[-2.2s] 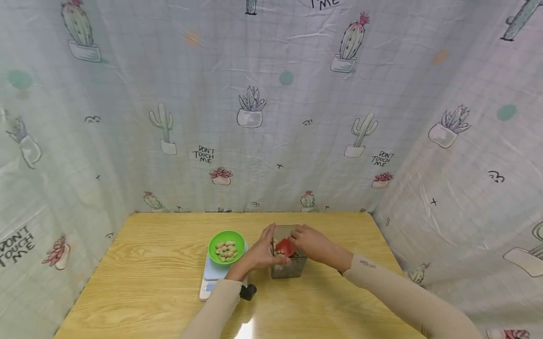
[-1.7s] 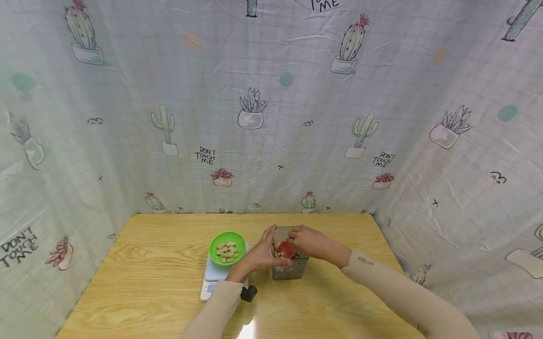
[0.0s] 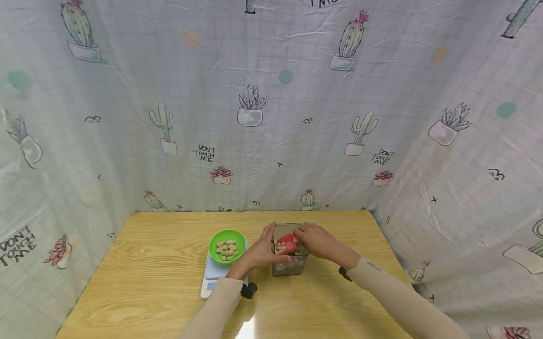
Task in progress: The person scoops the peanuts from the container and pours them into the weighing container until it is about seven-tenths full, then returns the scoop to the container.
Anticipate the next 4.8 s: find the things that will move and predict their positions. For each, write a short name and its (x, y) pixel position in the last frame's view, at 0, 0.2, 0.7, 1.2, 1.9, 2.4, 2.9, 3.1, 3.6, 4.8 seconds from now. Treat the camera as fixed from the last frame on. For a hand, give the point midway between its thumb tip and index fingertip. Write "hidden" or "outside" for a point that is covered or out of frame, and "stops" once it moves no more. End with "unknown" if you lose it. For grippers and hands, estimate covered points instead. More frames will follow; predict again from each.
red plastic scoop: (287, 243) (288, 242) (286, 240) (288, 238) (293, 235) (297, 227) (297, 221) (293, 219) (278, 218) (243, 235)
right hand: (294, 241) (296, 240) (294, 240) (298, 239) (303, 238) (309, 230) (307, 224) (303, 222) (288, 220) (252, 233)

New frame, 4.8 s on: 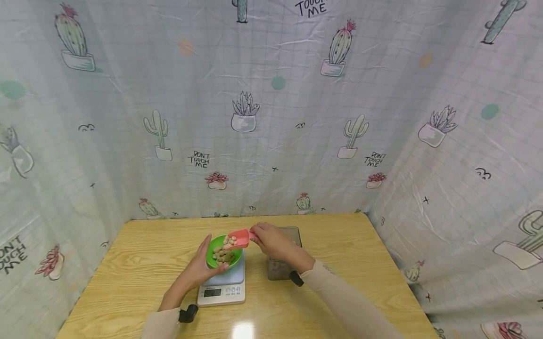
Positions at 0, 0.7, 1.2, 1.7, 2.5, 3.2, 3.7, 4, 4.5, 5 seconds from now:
red plastic scoop: (238, 239) (237, 241) (235, 236) (237, 231) (271, 228) (290, 233) (289, 237) (289, 237) (286, 240) (282, 244)
left hand: (216, 249) (217, 253) (216, 253) (215, 247) (224, 241) (261, 239) (275, 243) stops
right hand: (248, 238) (243, 237) (243, 230) (247, 229) (282, 231) (302, 234) (298, 233) (295, 232) (290, 235) (288, 241)

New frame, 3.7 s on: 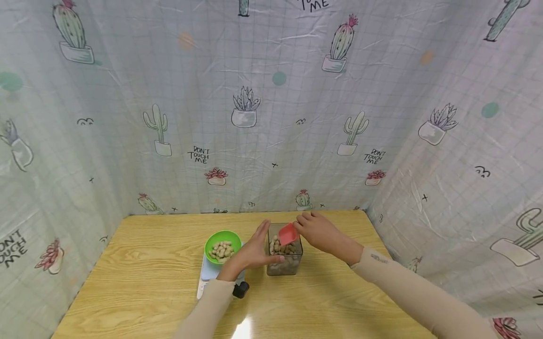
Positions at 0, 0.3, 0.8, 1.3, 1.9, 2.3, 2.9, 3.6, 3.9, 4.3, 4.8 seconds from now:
red plastic scoop: (288, 234) (289, 233) (286, 236) (281, 240) (283, 241) (285, 241) (284, 239) (284, 240) (287, 236) (291, 231) (291, 221)
right hand: (297, 229) (294, 228) (290, 232) (287, 238) (291, 240) (293, 240) (292, 238) (293, 240) (296, 237) (302, 234) (302, 224)

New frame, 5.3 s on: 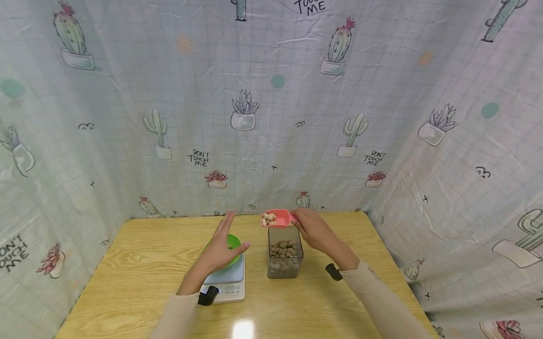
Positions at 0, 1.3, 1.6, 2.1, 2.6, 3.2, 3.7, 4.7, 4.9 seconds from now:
red plastic scoop: (277, 218) (239, 235) (237, 238) (238, 239) (234, 236) (241, 228) (259, 225) (291, 229) (291, 231)
left hand: (240, 227) (216, 250) (216, 251) (217, 250) (216, 250) (215, 243) (223, 237) (267, 233) (272, 235)
right hand: (288, 220) (247, 234) (245, 237) (244, 232) (242, 228) (252, 227) (270, 225) (303, 229) (302, 230)

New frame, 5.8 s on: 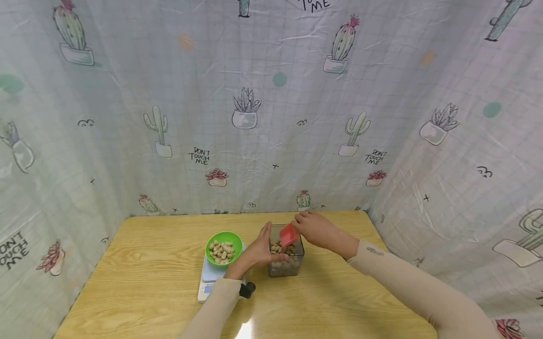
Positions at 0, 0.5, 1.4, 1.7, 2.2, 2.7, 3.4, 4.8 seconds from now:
red plastic scoop: (288, 234) (289, 233) (283, 240) (282, 242) (281, 246) (282, 244) (286, 240) (289, 219)
left hand: (277, 239) (278, 238) (278, 238) (278, 238) (277, 238) (278, 239) (278, 239) (254, 223)
right hand: (296, 229) (293, 230) (288, 235) (288, 239) (286, 245) (291, 243) (296, 240) (300, 222)

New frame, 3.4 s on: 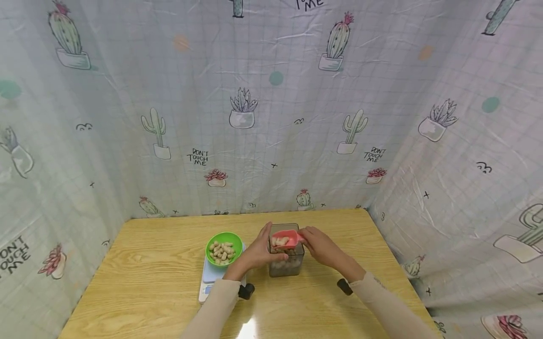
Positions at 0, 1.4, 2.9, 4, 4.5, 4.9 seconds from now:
red plastic scoop: (285, 239) (287, 218) (243, 232) (237, 240) (236, 232) (236, 228)
left hand: (277, 238) (252, 223) (213, 250) (216, 249) (216, 249) (217, 244)
right hand: (296, 240) (299, 221) (254, 230) (243, 233) (243, 225) (245, 225)

